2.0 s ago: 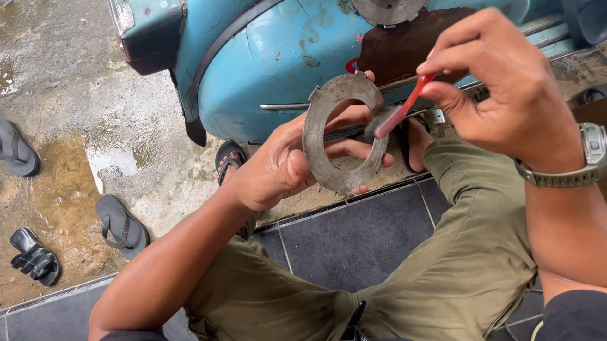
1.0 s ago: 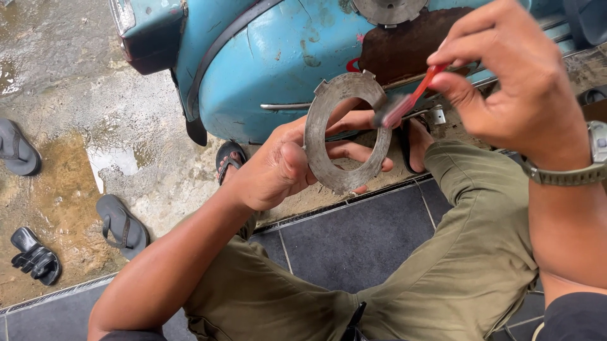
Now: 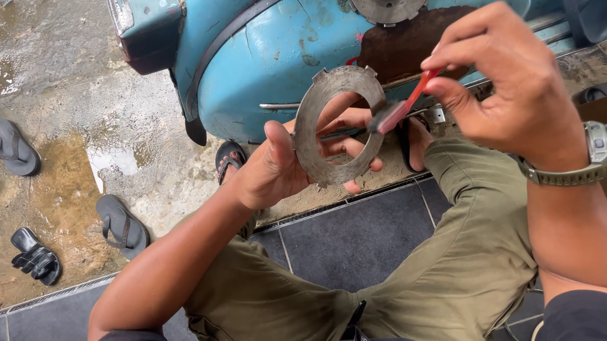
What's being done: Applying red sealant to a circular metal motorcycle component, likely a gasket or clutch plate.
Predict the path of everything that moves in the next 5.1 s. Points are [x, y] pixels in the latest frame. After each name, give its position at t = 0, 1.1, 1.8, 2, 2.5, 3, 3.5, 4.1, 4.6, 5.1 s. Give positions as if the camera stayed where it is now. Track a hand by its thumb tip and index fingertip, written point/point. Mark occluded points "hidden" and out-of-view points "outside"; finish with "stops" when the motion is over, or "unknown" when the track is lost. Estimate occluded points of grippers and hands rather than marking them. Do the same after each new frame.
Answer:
tabbed metal clutch plate ring: [340, 126] [347, 134] [348, 135] stops
red toothbrush: [412, 99] [410, 104] [406, 110] [415, 94] [405, 114] [417, 97] [409, 109] [409, 111] [408, 112] [417, 97]
left hand: [274, 129]/[357, 93] [293, 133]/[365, 106] [292, 133]/[365, 110] [291, 133]/[361, 109] [294, 133]/[367, 111] [291, 132]/[364, 110] stops
right hand: [424, 82]/[431, 66] [419, 90]/[429, 73] [419, 95]/[426, 79] [430, 77]/[439, 63] [419, 98]/[422, 82] [427, 80]/[439, 66] [421, 94]/[430, 75] [421, 95]/[429, 78] [421, 98]/[428, 80] [429, 81]/[440, 67]

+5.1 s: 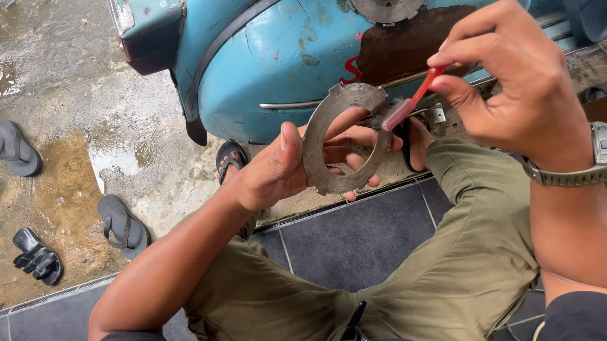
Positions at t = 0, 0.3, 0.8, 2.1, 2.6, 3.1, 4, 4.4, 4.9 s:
red toothbrush: [417, 96] [415, 100] [403, 117] [406, 110] [414, 98] [412, 103] [418, 93] [410, 106] [416, 96]
right hand: [429, 79]/[440, 64] [427, 81]/[435, 69] [416, 102]/[420, 83] [419, 95]/[426, 77] [425, 81]/[435, 67] [423, 89]/[431, 71] [431, 77]/[441, 63] [424, 92]/[430, 74] [428, 79]/[441, 65]

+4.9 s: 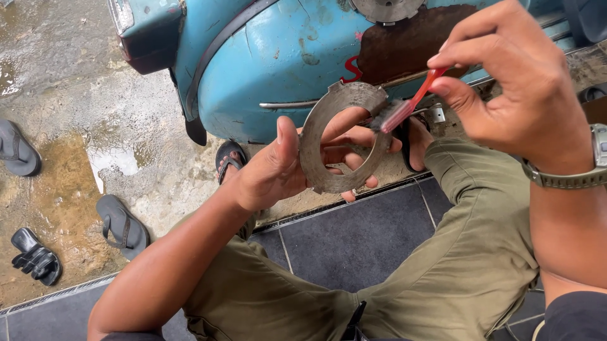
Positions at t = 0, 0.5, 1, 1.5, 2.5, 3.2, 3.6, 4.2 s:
red toothbrush: [416, 97] [412, 102] [407, 112] [412, 109] [406, 106] [414, 97] [408, 108] [410, 107]
right hand: [428, 79]/[441, 66] [425, 86]/[431, 70] [418, 97]/[425, 78] [425, 94]/[432, 76] [419, 89]/[424, 72] [425, 85]/[431, 69] [419, 96]/[423, 79] [422, 96]/[425, 77]

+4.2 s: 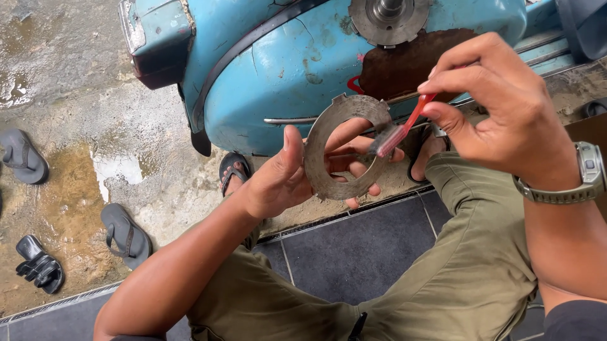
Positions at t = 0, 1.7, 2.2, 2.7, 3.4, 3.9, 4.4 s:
tabbed metal clutch plate ring: [348, 147] [354, 131] [356, 134] [353, 133] [350, 134] stops
left hand: [289, 129]/[365, 123] [284, 117]/[365, 110] [290, 115]/[367, 108] [297, 116]/[373, 108] [293, 119]/[370, 109] stops

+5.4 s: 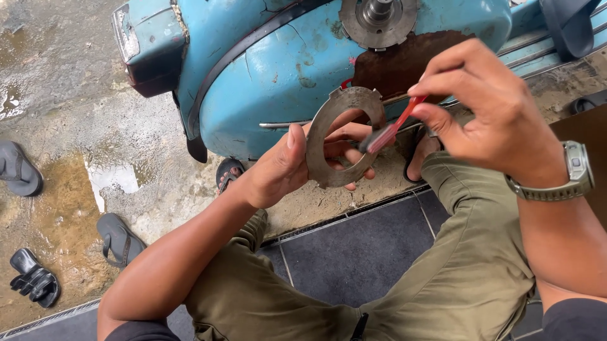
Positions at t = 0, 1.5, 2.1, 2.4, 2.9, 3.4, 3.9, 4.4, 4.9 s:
red toothbrush: [401, 119] [401, 120] [403, 125] [405, 119] [410, 110] [407, 115] [408, 117] [413, 106] [398, 123]
left hand: [294, 131]/[361, 112] [287, 126]/[358, 111] [285, 126]/[357, 108] [282, 125]/[357, 109] [278, 126]/[355, 108] [278, 125]/[355, 107] [276, 124]/[354, 108] [279, 126]/[357, 107] [292, 126]/[361, 114]

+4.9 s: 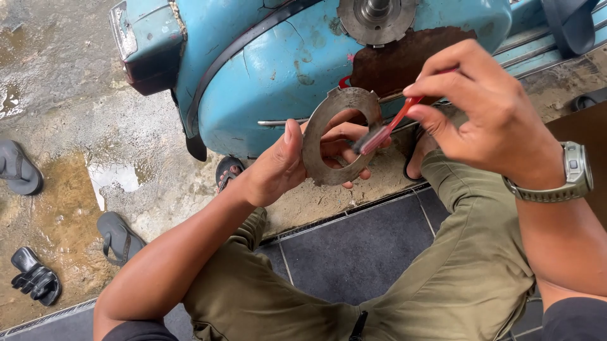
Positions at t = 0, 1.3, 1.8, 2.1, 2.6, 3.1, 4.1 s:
red toothbrush: [396, 119] [400, 121] [414, 104] [415, 100] [409, 113] [410, 117] [408, 120]
right hand: [413, 108]/[413, 90] [419, 107]/[419, 88] [426, 96]/[428, 79] [426, 92]/[428, 76] [423, 99]/[425, 81] [424, 107]/[424, 88] [423, 105]/[424, 87]

